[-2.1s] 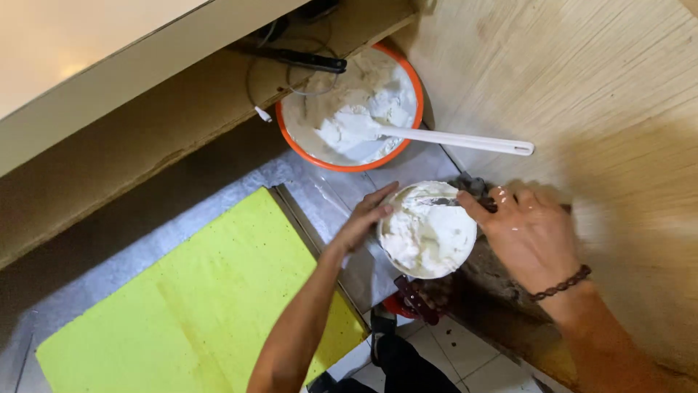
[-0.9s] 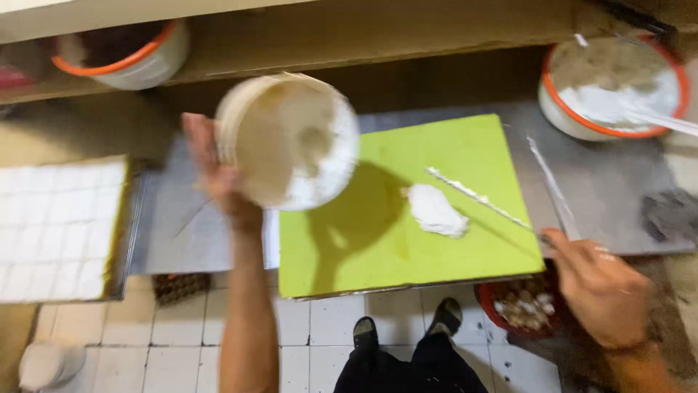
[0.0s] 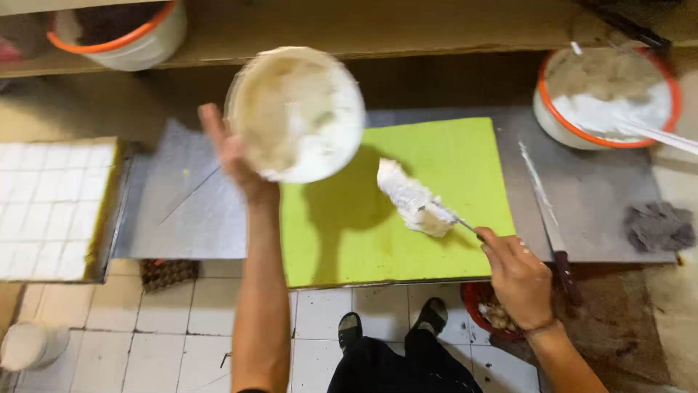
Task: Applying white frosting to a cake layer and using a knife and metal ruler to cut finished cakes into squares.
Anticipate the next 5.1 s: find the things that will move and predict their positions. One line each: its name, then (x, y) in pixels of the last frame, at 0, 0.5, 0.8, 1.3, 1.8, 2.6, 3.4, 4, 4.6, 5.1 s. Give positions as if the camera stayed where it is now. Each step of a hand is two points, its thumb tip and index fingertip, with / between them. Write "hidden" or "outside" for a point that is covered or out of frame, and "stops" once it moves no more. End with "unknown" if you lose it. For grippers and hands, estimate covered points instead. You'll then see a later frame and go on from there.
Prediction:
small white frosting tub: (294, 115) (375, 174) (308, 168) (280, 182) (436, 236) (615, 193) stops
small dark-handled spatula: (464, 224) (433, 208) (428, 236) (416, 222) (527, 229) (685, 206) stops
long palette knife: (549, 218) (549, 218) (549, 218) (549, 218) (549, 218) (549, 218) (506, 185) (598, 122) (599, 91) outside
green sheet cake on tray: (395, 205) (395, 205) (395, 205) (395, 205) (395, 205) (395, 205) (380, 200) (355, 203) (363, 203) (356, 202)
left hand: (236, 144)/(212, 106) (319, 178)/(300, 147) (260, 176)/(241, 163) (289, 205)/(202, 162) (381, 220)/(357, 188) (551, 186)/(528, 179) (346, 294)/(363, 286) (315, 282)/(331, 279) stops
right hand: (485, 254)/(480, 233) (469, 229)/(453, 209) (495, 253)/(458, 233) (466, 232)/(432, 197) (550, 245)/(523, 217) (563, 292)/(583, 276) (511, 299)/(497, 275) (552, 274)/(545, 251) (528, 257)/(511, 238) (553, 260)/(544, 239)

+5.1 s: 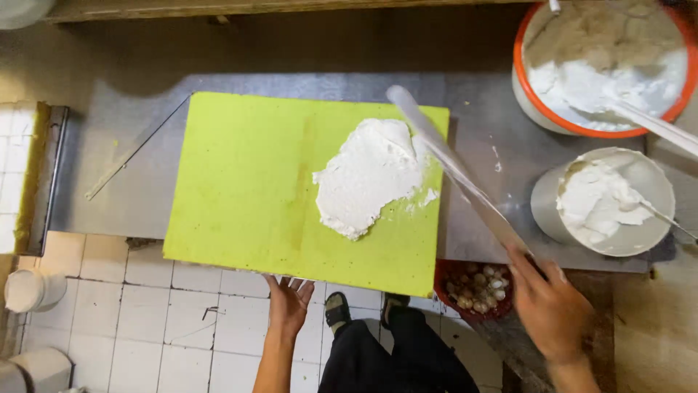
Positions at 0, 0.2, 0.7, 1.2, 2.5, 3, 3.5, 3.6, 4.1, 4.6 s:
long palette knife: (469, 188) (448, 180) (516, 188) (521, 263) (384, 309) (481, 318) (490, 329) (529, 348) (449, 205) (339, 285)
green sheet cake on tray: (311, 191) (308, 195) (307, 196) (303, 192) (298, 177) (301, 173) (312, 175) (318, 175) (343, 169) (355, 181)
left hand: (267, 273)/(292, 267) (266, 272)/(293, 267) (277, 285)/(305, 280) (299, 280)/(324, 273) (281, 272)/(298, 264) (244, 267)/(272, 243) (280, 270)/(300, 251) (240, 281)/(258, 264) (244, 262)/(246, 247) (256, 284)/(275, 271)
right hand: (516, 275)/(510, 250) (497, 245)/(485, 221) (525, 279)/(537, 254) (548, 360)/(552, 334) (466, 369)/(446, 338) outside/(514, 383) outside outside (484, 275)/(488, 248) (397, 341)/(389, 311)

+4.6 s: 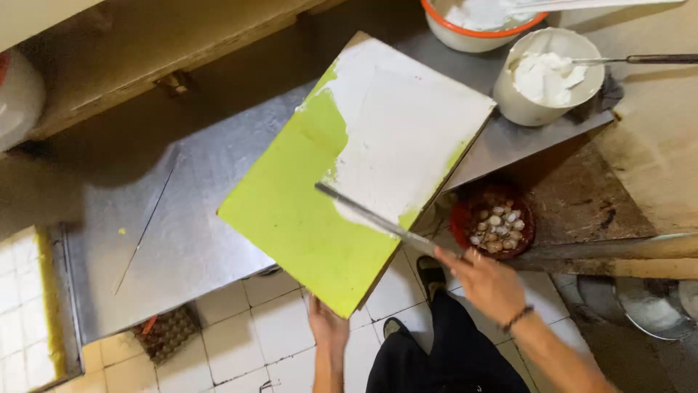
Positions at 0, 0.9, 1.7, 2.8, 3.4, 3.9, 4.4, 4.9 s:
long palette knife: (390, 226) (388, 138) (426, 159) (391, 231) (394, 169) (445, 202) (406, 195) (401, 269)
green sheet cake on tray: (354, 169) (331, 186) (323, 149) (303, 156) (320, 149) (339, 153) (342, 163) (344, 142)
left hand: (308, 293)/(319, 276) (293, 309)/(301, 291) (305, 262)/(317, 251) (333, 266)/(348, 249) (280, 285)/(290, 259) (294, 257)/(312, 248) (324, 258)/(335, 246) (341, 243)/(351, 227)
right hand: (459, 268)/(439, 245) (469, 161)/(444, 150) (501, 196)/(472, 179) (474, 252)/(449, 235) (454, 239)/(446, 211) (522, 270)/(509, 243) (478, 242)/(459, 217) (480, 312)/(454, 285)

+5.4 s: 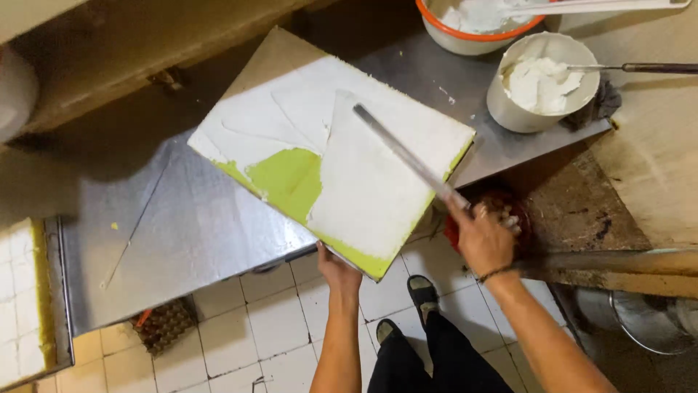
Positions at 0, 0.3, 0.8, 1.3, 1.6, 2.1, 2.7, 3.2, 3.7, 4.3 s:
long palette knife: (412, 160) (407, 246) (620, 109) (595, 170) (472, 252) (458, 227) (453, 113) (392, 227) (447, 222) (329, 182)
green sheet cake on tray: (330, 151) (333, 146) (320, 148) (324, 153) (333, 146) (337, 140) (332, 146) (334, 142) (335, 162) (310, 182)
left hand: (320, 242)/(331, 225) (318, 238)/(328, 224) (310, 241)/(322, 226) (315, 244)/(324, 227) (321, 240)/(333, 226) (319, 239)/(334, 230) (312, 241)/(327, 231) (332, 236)/(341, 220) (333, 252)/(345, 231) (374, 245)/(389, 236)
right hand: (470, 225)/(453, 194) (488, 313)/(473, 277) (682, 174)/(678, 149) (657, 230)/(637, 214) (555, 315)/(540, 286) (552, 281)/(531, 259) (519, 178)/(513, 152) (468, 274)/(450, 253) (496, 287)/(490, 266) (406, 259)/(388, 230)

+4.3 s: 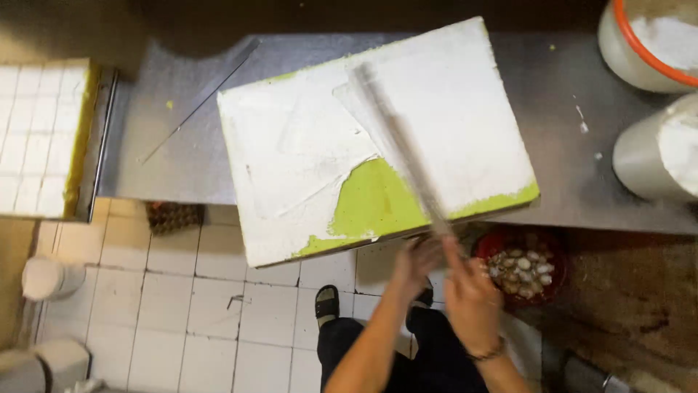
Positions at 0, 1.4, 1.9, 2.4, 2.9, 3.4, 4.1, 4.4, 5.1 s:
long palette knife: (409, 162) (377, 234) (516, 257) (590, 284) (515, 175) (569, 225) (539, 151) (492, 180) (368, 297)
green sheet cake on tray: (376, 147) (343, 164) (349, 163) (372, 156) (379, 155) (380, 155) (376, 155) (380, 159) (347, 167)
left hand: (413, 238)/(430, 236) (262, 204)/(282, 199) (256, 209)/(275, 204) (251, 217)/(263, 210) (246, 217)/(258, 208) (250, 217)/(262, 210) (247, 217)/(259, 209) (255, 221)/(269, 212) (263, 214)/(282, 207)
right hand: (454, 276)/(452, 239) (390, 325)/(387, 284) (516, 358)/(521, 319) outside/(601, 362) (551, 260)/(558, 230) (594, 323)/(603, 292) (579, 245)/(584, 212) (549, 258)/(539, 227) (423, 372)/(416, 339)

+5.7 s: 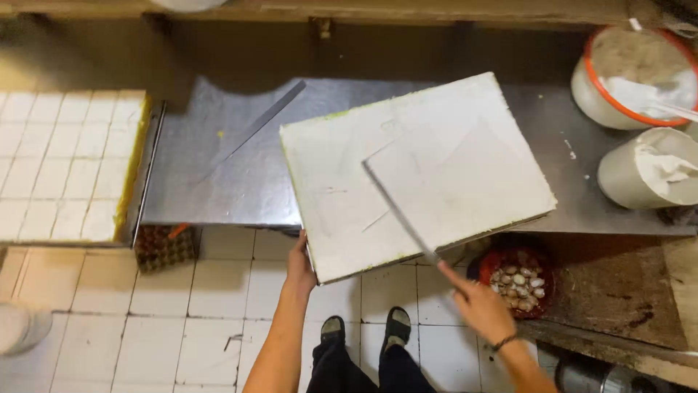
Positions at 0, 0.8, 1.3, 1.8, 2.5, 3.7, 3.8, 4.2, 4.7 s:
long palette knife: (409, 226) (408, 195) (324, 267) (461, 263) (479, 227) (679, 255) outside (684, 189) (657, 296)
green sheet cake on tray: (414, 175) (410, 173) (413, 171) (416, 181) (449, 162) stops
left hand: (304, 232)/(318, 227) (298, 236)/(319, 235) (292, 246)/(311, 249) (306, 230)/(324, 223) (434, 280)/(448, 284) unknown
right hand: (456, 292)/(445, 265) (427, 272)/(429, 244) (365, 335)/(362, 301) (459, 351)/(469, 325) (489, 302)/(497, 276) (608, 323)/(643, 310) (645, 287)/(685, 275) (630, 242)/(672, 223) (649, 387)/(670, 353)

